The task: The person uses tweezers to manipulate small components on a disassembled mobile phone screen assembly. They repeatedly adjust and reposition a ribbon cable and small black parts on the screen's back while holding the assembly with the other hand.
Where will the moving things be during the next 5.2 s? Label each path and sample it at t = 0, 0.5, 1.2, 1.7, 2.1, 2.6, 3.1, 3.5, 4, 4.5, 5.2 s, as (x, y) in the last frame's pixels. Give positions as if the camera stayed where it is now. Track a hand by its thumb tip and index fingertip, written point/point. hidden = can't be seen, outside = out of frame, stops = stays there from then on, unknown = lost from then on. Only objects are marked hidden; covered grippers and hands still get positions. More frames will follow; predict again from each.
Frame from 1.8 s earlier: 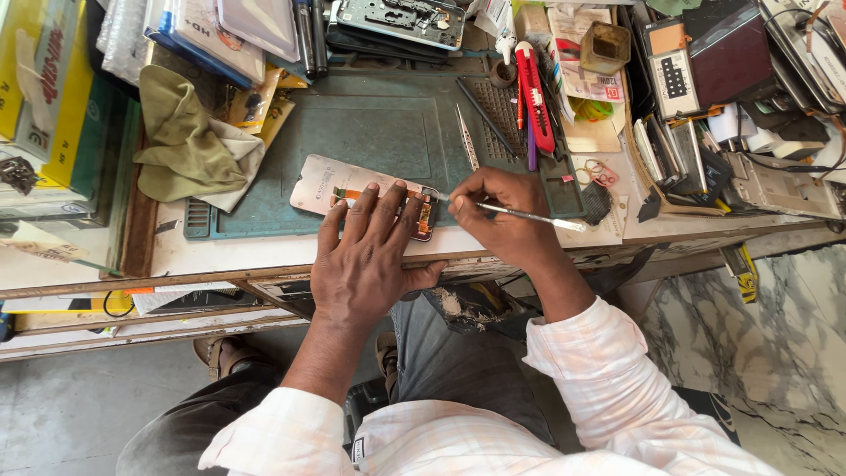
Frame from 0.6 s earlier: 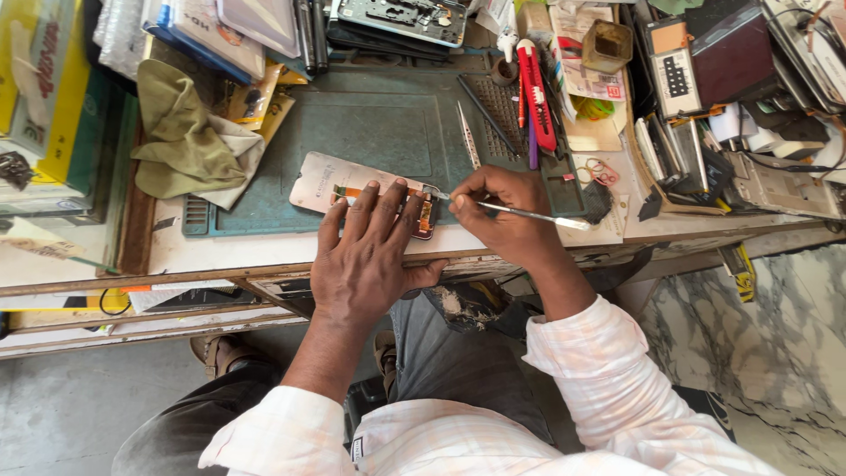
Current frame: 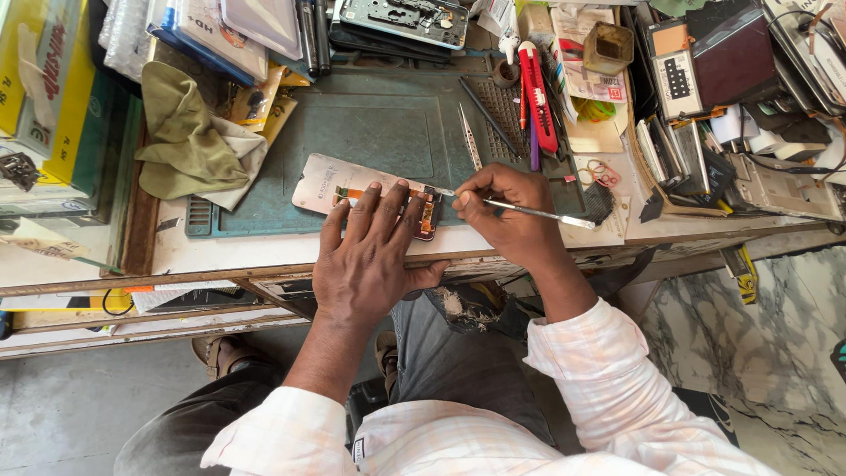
thin metal pry tool: (518, 208) (514, 210) (518, 228) (524, 216) (520, 187) (516, 194) (517, 195) (520, 194) (516, 199) stops
left hand: (450, 273)/(417, 194) (448, 269)/(415, 193) (445, 279)/(427, 239) (429, 278)/(403, 270) (441, 277)/(410, 201) (446, 284)/(413, 191) (443, 277)/(418, 192) stops
right hand: (458, 195)/(462, 194) (456, 200)/(460, 199) (463, 255)/(455, 246) (476, 239)/(469, 235) (476, 179)/(473, 168) (461, 191)/(463, 191) (460, 197)/(461, 198) (464, 193)/(464, 193) (458, 201)/(461, 201) stops

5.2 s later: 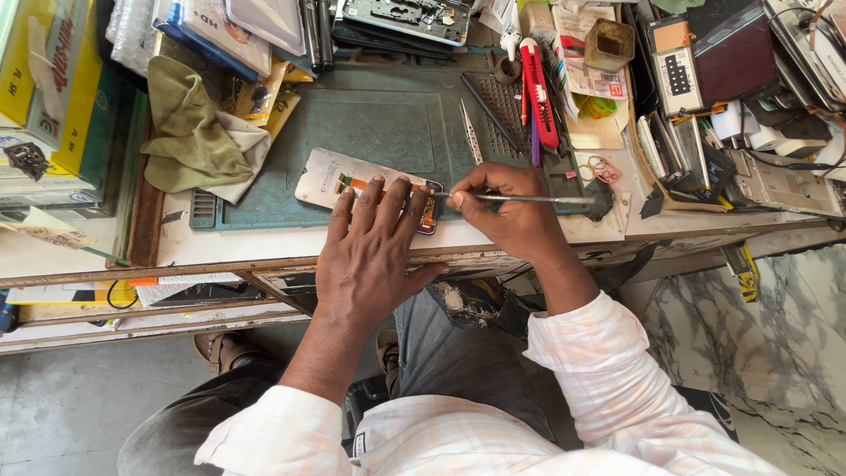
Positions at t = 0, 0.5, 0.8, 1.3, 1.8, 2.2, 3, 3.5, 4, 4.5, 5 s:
thin metal pry tool: (513, 197) (514, 192) (512, 189) (513, 189) (509, 194) (505, 185) (500, 214) (489, 207) (487, 209) (480, 200) (485, 199)
right hand: (456, 198)/(460, 195) (459, 192)/(460, 191) (460, 188)/(460, 187) (462, 187)/(461, 184) (457, 190)/(459, 187) (472, 170)/(462, 157) (459, 200)/(443, 199) (456, 182)/(447, 178) (444, 199)/(448, 184) (438, 186)/(446, 184) (444, 182)/(451, 181)

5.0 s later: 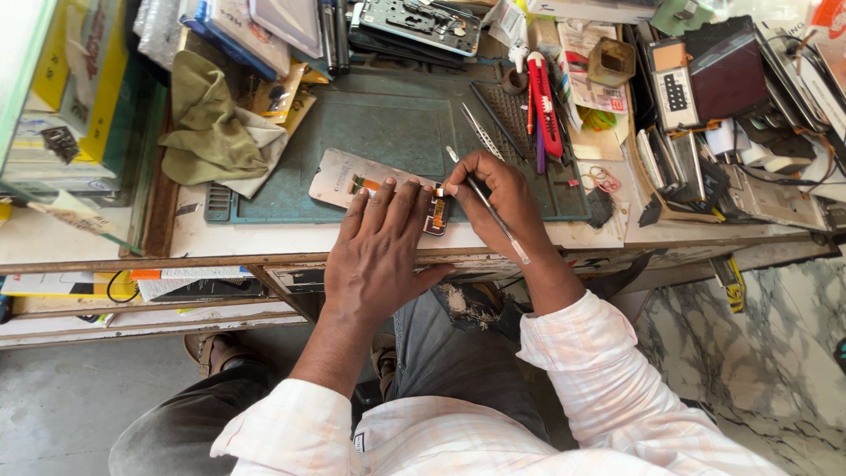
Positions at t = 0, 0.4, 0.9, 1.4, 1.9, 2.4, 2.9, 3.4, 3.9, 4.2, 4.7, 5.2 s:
thin metal pry tool: (488, 205) (494, 205) (494, 209) (493, 206) (470, 216) (467, 209) (462, 200) (473, 203) (475, 202) (476, 203) (475, 201) (467, 187)
right hand: (449, 187)/(456, 186) (462, 180)/(462, 178) (468, 179)/(461, 179) (462, 176)/(458, 170) (435, 194)/(443, 183) (436, 185)/(443, 181) (423, 182)/(442, 178) (431, 182)/(450, 176) (431, 182)/(451, 178) (430, 183)/(451, 177) (431, 177)/(449, 172) (433, 171)/(449, 165)

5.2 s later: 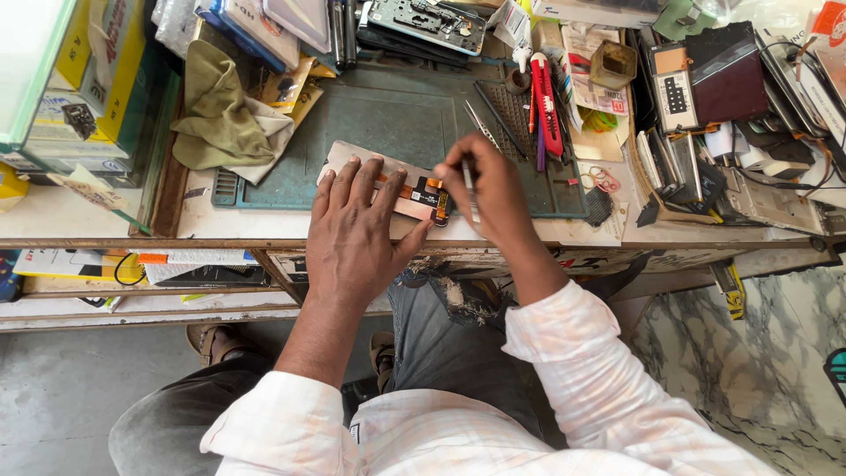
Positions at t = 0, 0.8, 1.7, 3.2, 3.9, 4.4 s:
thin metal pry tool: (469, 185) (519, 251) (494, 277) (477, 279) (464, 284) (474, 280)
right hand: (436, 168)/(452, 163) (474, 238)/(477, 232) (454, 243)/(463, 238) (453, 252)/(464, 250) (447, 265)/(458, 252) (454, 255)/(468, 254)

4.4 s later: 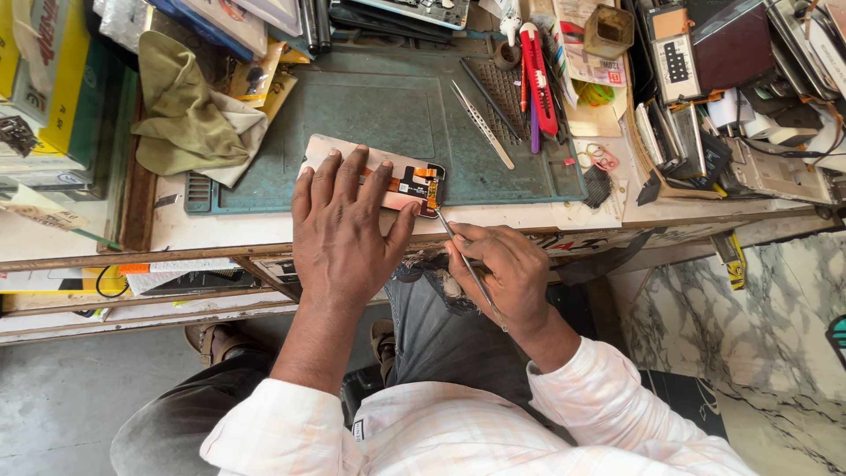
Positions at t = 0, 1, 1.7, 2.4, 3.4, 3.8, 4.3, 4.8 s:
thin metal pry tool: (471, 270) (464, 271) (457, 276) (458, 274) (453, 272) (450, 269) (451, 263) (457, 264)
right hand: (449, 245)/(463, 243) (443, 247)/(453, 243) (435, 249)/(445, 247) (435, 245)/(449, 245) (431, 241)/(444, 240) (430, 236)/(443, 236) stops

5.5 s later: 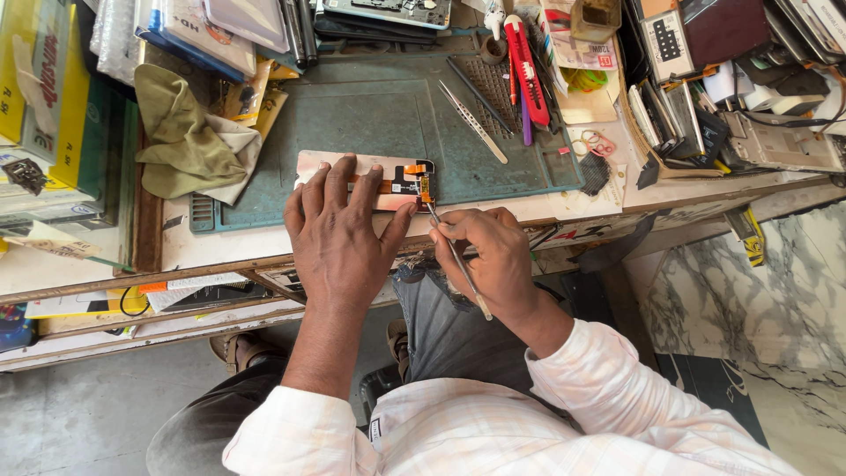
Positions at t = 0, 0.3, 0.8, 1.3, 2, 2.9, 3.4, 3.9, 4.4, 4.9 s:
thin metal pry tool: (460, 260) (458, 262) (465, 259) (457, 264) (451, 264) (458, 239) stops
right hand: (432, 238)/(445, 233) (436, 247)/(446, 232) (440, 240)/(452, 236) (470, 248)/(461, 230) (439, 251)/(432, 243) (451, 239)/(461, 242) (444, 239)/(447, 247) (452, 242)/(449, 250) (444, 240)/(444, 250) (446, 236)/(438, 256)

